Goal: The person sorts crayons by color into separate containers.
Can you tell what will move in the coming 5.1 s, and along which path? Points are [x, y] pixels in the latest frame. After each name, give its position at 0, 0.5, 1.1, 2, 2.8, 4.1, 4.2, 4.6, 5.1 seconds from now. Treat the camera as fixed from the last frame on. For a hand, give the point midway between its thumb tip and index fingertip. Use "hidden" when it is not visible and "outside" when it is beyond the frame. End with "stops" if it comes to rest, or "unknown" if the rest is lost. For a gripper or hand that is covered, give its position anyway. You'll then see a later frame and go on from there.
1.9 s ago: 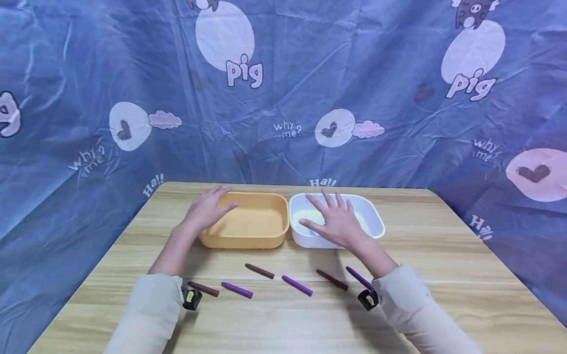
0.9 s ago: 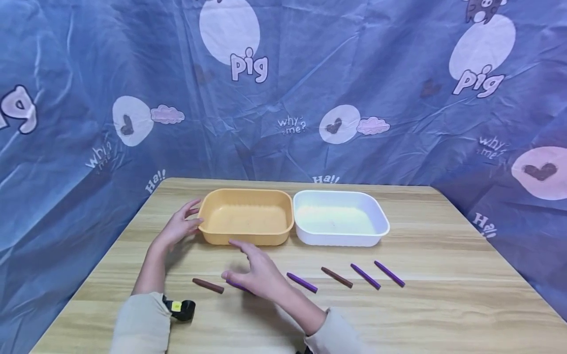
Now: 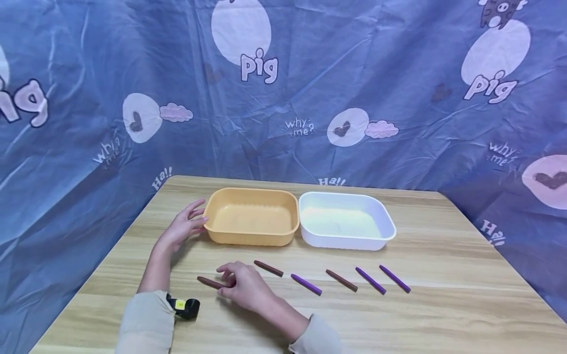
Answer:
brown crayon: [212, 283] [213, 285] [214, 286] [230, 258] [250, 230] [256, 203] [256, 205] [257, 210] [257, 216]
right hand: [220, 285] [225, 292] [228, 290] [245, 265] [266, 236] [269, 206] [269, 207] [269, 212] [268, 215]

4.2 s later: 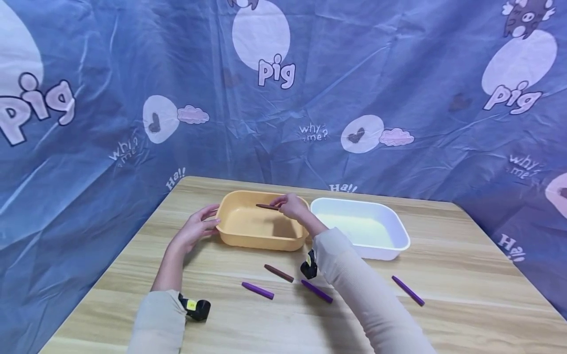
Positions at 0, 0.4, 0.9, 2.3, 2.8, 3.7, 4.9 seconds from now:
brown crayon: [268, 206] [268, 211] [267, 217] stops
brown crayon: [279, 273] [279, 273] [279, 273] [279, 273] [279, 273] [279, 274] [275, 246]
right hand: [281, 210] [280, 214] [279, 218] [289, 247] [287, 270] [288, 280] [289, 253]

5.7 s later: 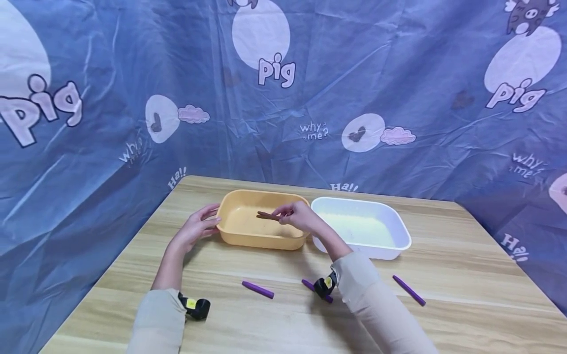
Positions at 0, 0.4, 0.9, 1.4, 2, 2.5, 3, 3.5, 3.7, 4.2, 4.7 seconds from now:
right hand: [281, 221] [275, 217] [278, 223] [278, 224] [282, 219] [295, 229] [328, 251] [359, 272] [361, 277] [363, 287] [364, 296]

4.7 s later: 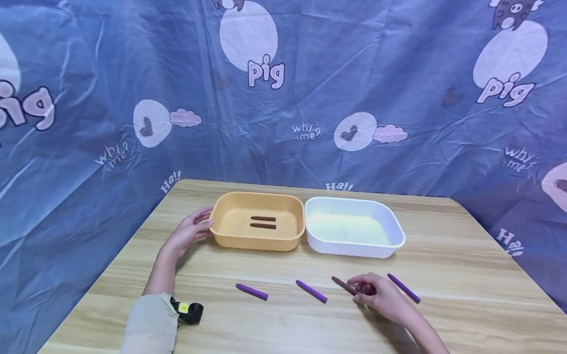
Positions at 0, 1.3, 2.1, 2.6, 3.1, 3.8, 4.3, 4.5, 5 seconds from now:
brown crayon: [348, 288] [343, 263] [315, 244] [298, 230] [280, 218] [261, 216] [259, 223] [259, 228] [260, 235]
right hand: [357, 295] [355, 268] [329, 248] [312, 235] [293, 223] [274, 220] [271, 228] stops

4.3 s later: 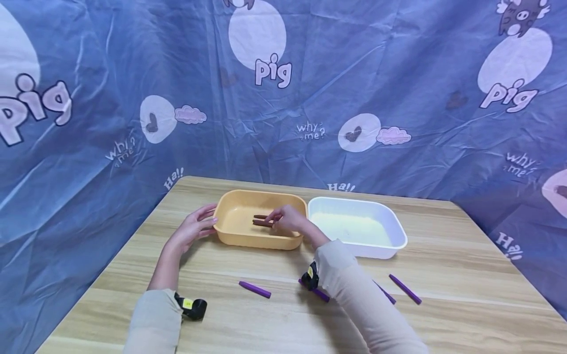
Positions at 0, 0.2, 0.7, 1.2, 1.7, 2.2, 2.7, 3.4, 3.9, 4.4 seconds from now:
brown crayon: [265, 222] [265, 228] [266, 234] hidden hidden hidden hidden hidden hidden hidden
left hand: [219, 213] [218, 214] [218, 214] [218, 212] [229, 201] [251, 235] [256, 265] [255, 288] stops
right hand: [275, 227] [274, 230] [275, 231] [295, 219] [366, 217] [415, 226] [415, 237] stops

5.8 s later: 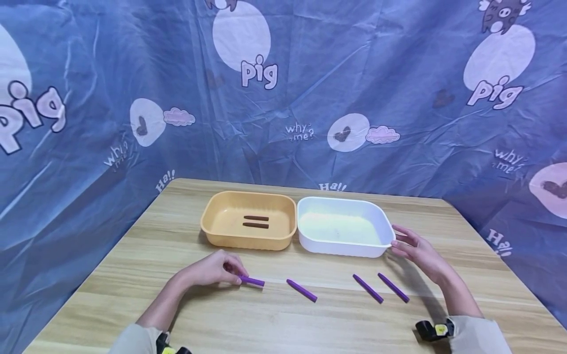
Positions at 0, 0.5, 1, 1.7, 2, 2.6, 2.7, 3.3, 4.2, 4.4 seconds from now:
purple crayon: [249, 280] [258, 272] [270, 261] [287, 242] [297, 235] [322, 219] [327, 218] [339, 213] [336, 221] [335, 224]
left hand: [249, 284] [258, 276] [269, 263] [286, 246] [296, 238] [322, 221] [327, 219] [341, 215] [338, 223] [338, 224]

